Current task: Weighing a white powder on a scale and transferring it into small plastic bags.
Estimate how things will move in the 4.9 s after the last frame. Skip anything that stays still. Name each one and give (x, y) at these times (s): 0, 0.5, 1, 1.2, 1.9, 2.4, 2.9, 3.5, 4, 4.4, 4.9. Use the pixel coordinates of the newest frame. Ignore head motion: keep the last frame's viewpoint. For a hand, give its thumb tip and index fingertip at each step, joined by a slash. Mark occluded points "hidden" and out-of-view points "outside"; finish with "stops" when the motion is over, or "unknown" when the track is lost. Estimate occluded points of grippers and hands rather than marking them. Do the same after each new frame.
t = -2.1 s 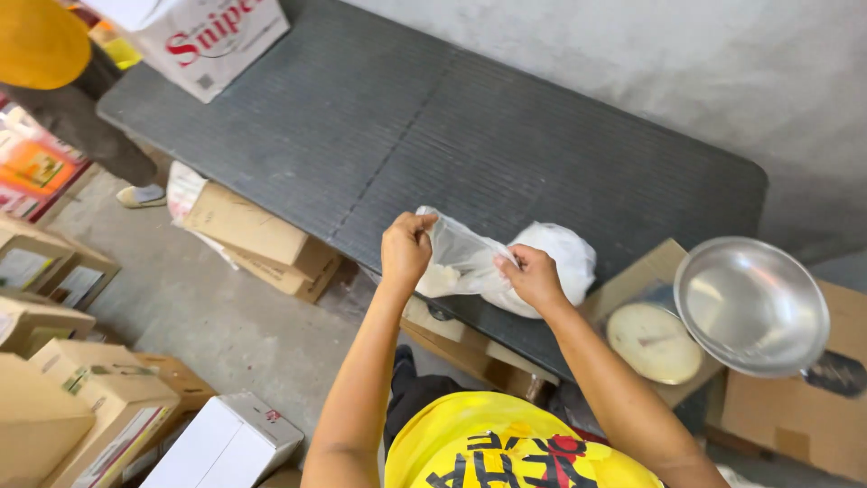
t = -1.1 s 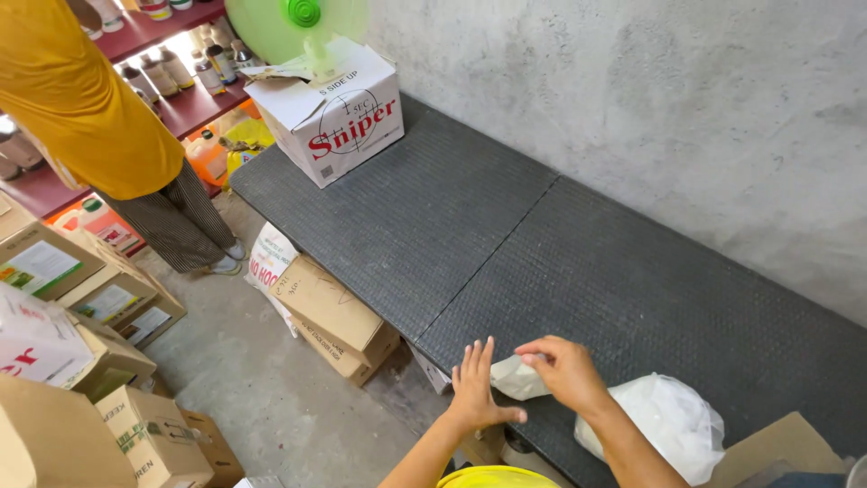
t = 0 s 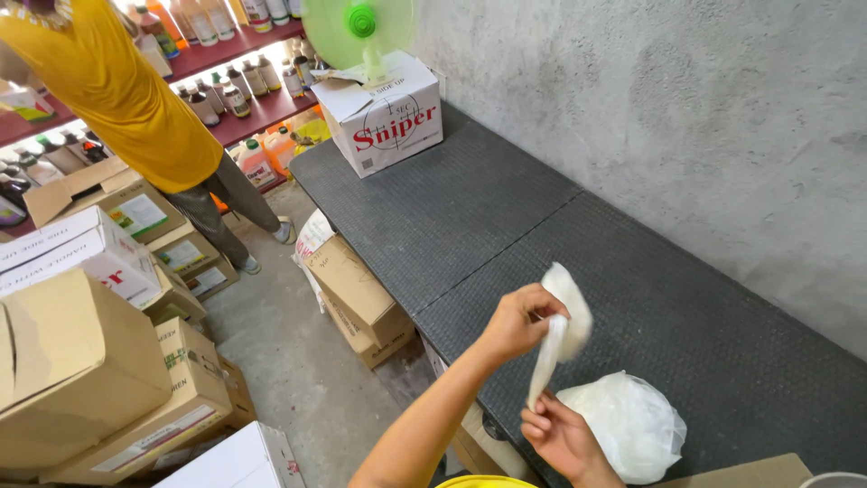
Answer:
small plastic bag of white powder: (564, 323) (497, 367) (532, 365) (538, 359) (535, 379) (511, 365) (517, 369) (516, 333) (507, 333) (525, 333) (517, 349)
left hand: (555, 320)/(565, 314) (494, 342)/(502, 320) (526, 348)/(533, 346) (535, 355)/(540, 354) (534, 362)/(534, 362) (512, 352)/(512, 351) (515, 347)/(512, 348) (506, 333)/(507, 323) (495, 345)/(488, 323) (519, 378)/(521, 349) (508, 375)/(508, 359)
right hand: (548, 398)/(543, 400) (515, 359)/(510, 354) (524, 375)/(526, 368) (537, 371)/(540, 365) (538, 372)/(538, 373) (524, 353)/(529, 351) (521, 347)/(523, 350) (525, 332)/(523, 336) (520, 345)/(531, 330) (531, 349)/(547, 306) (529, 362)/(534, 350)

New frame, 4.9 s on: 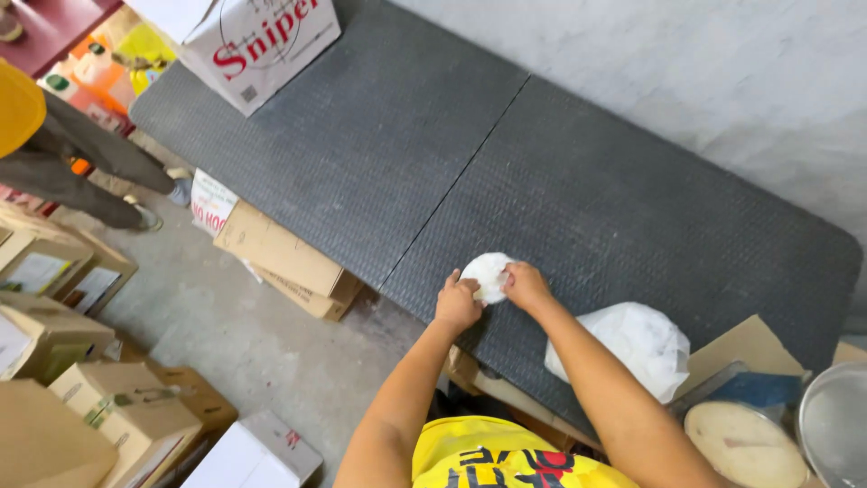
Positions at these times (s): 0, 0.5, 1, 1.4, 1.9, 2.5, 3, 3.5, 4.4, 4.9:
small plastic bag of white powder: (488, 277) (471, 239) (410, 109) (392, 89) (380, 91) stops
small translucent plastic bag: hidden hidden hidden hidden hidden hidden hidden hidden (791, 479) outside
left hand: (483, 304)/(479, 287) (461, 245)/(464, 232) (417, 141)/(417, 122) (387, 103)/(387, 92) (389, 126)/(380, 92) (438, 242)/(436, 211) (499, 367)/(517, 333) (560, 403)/(585, 387) (747, 479)/(768, 484) outside/(743, 463)
right hand: (502, 287)/(505, 273) (479, 213)/(474, 210) (423, 109)/(422, 105) (409, 90)/(409, 86) (394, 118)/(403, 99) (449, 244)/(458, 234) (509, 373)/(525, 353) (572, 408)/(602, 402) (763, 478)/(735, 441) outside/(772, 485)

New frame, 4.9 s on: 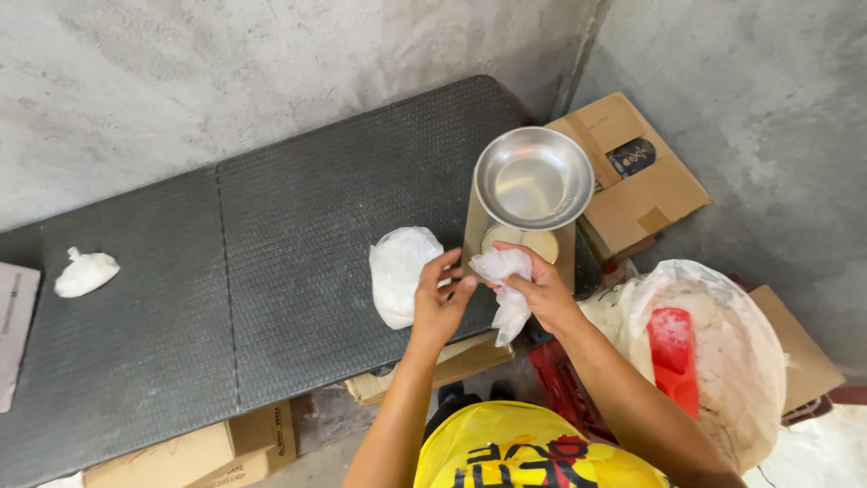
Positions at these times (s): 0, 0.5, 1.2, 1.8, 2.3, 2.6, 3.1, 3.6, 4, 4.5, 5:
small translucent plastic bag: (507, 285) (479, 269) (510, 288) (498, 303) (499, 297) (515, 312) (497, 312) (523, 290) (545, 283) (570, 198) (539, 184)
left hand: (471, 280)/(459, 254) (425, 235)/(425, 239) (491, 294)/(481, 290) (477, 280)/(475, 278) (468, 285)/(473, 274) (497, 307)/(498, 288) (475, 292)/(476, 269) (477, 276)/(481, 252) (497, 279)/(500, 263) (520, 205)/(535, 183) (497, 198)/(506, 177)
right hand: (504, 276)/(495, 247) (515, 287)/(523, 259) (517, 286)/(519, 268) (506, 324)/(505, 312) (514, 330)/(522, 286) (532, 309)/(525, 277) (521, 334)/(513, 294) (569, 306)/(554, 271) (595, 293)/(605, 278) (607, 228)/(614, 192) (576, 207)/(570, 173)

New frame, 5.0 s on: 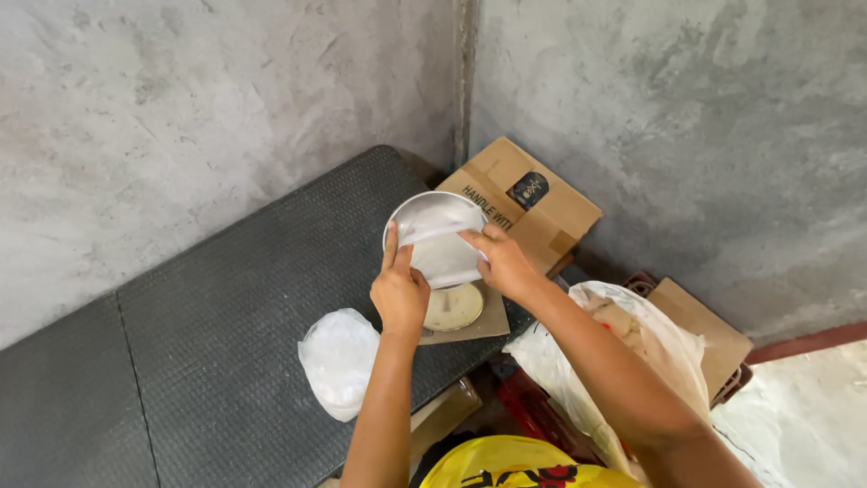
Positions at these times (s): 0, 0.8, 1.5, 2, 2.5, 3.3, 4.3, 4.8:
small translucent plastic bag: (442, 249) (508, 254) (533, 301) (594, 274) (607, 278) (597, 267) (584, 308) (613, 310)
red plastic scoop: (606, 327) (619, 387) (611, 385) (654, 388) (625, 365) (622, 369) (616, 385) (659, 380)
left hand: (407, 271)/(410, 250) (468, 275)/(471, 242) (513, 331)/(507, 309) (579, 291)/(563, 273) (588, 292)/(580, 279) (574, 284)/(572, 271) (536, 311)/(550, 294) (562, 335)/(578, 308)
right hand: (480, 261)/(465, 233) (625, 424)/(631, 420) (623, 435)/(634, 433) (657, 412)/(667, 416) (632, 394)/(643, 390) (634, 399)/(646, 392) (626, 414)/(639, 408) (701, 411)/(715, 399)

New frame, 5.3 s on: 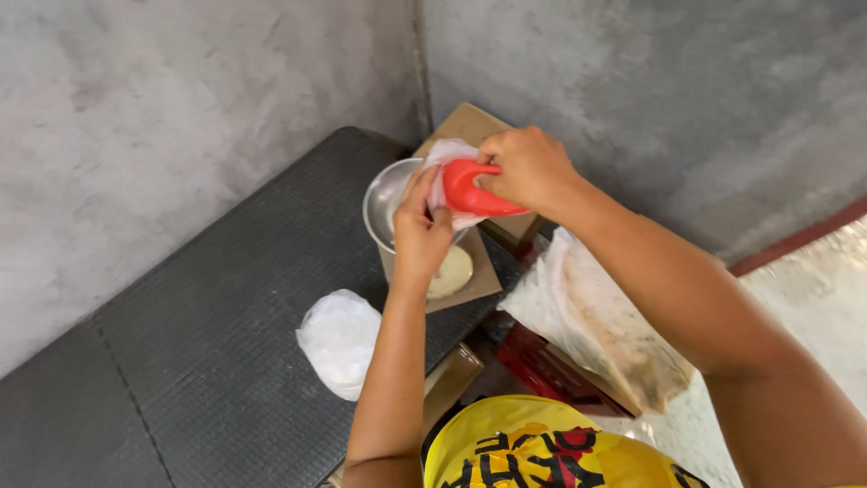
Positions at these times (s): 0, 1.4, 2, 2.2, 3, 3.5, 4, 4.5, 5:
small translucent plastic bag: (446, 176) (413, 212) (439, 188) stops
red plastic scoop: (477, 188) (493, 216) (671, 294) (665, 346) (633, 335) (633, 313) (620, 308) (628, 306) (659, 297)
left hand: (437, 209)/(436, 164) (412, 241)/(398, 200) (542, 289)/(538, 271) (576, 319)/(566, 310) (579, 315)/(568, 321) (576, 316)/(555, 325) (554, 310)/(545, 314) (578, 306)/(576, 295) (493, 224)/(487, 201)
right hand: (481, 181)/(483, 158) (515, 221)/(523, 214) (705, 308)/(716, 304) (681, 357)/(689, 352) (641, 337)/(650, 328) (643, 329)/(656, 326) (629, 322)/(640, 314) (636, 320)/(648, 315) (683, 318)/(696, 312)

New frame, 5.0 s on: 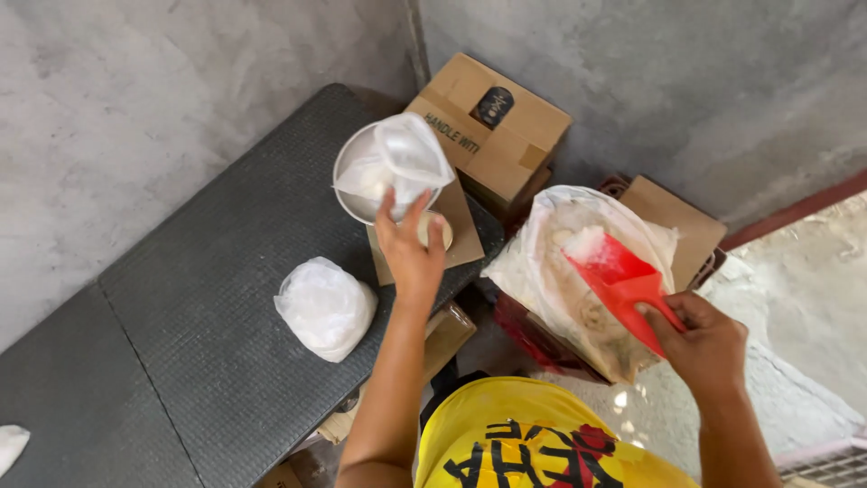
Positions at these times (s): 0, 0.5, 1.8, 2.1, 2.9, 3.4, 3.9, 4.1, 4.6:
small translucent plastic bag: (396, 163) (380, 170) (379, 180) (392, 173) (392, 173) (392, 173) (392, 173) (392, 173) (383, 166)
red plastic scoop: (623, 286) (477, 184) (461, 184) (588, 232) (602, 293) (591, 291) (590, 288) (597, 289) (618, 280)
left hand: (436, 216)/(426, 192) (366, 191)/(367, 171) (362, 215)/(342, 186) (473, 251)/(464, 221) (549, 317)/(536, 272) (552, 315)/(540, 270) (555, 314)/(542, 270) (521, 268)/(511, 232) (443, 189)/(426, 167)
right hand: (646, 310)/(662, 302) (511, 192)/(534, 181) (486, 198)/(506, 187) (616, 248)/(626, 248) (605, 313)/(621, 311) (597, 306)/(610, 309) (597, 305)/(610, 300) (608, 313)/(623, 310) (641, 312)/(655, 310)

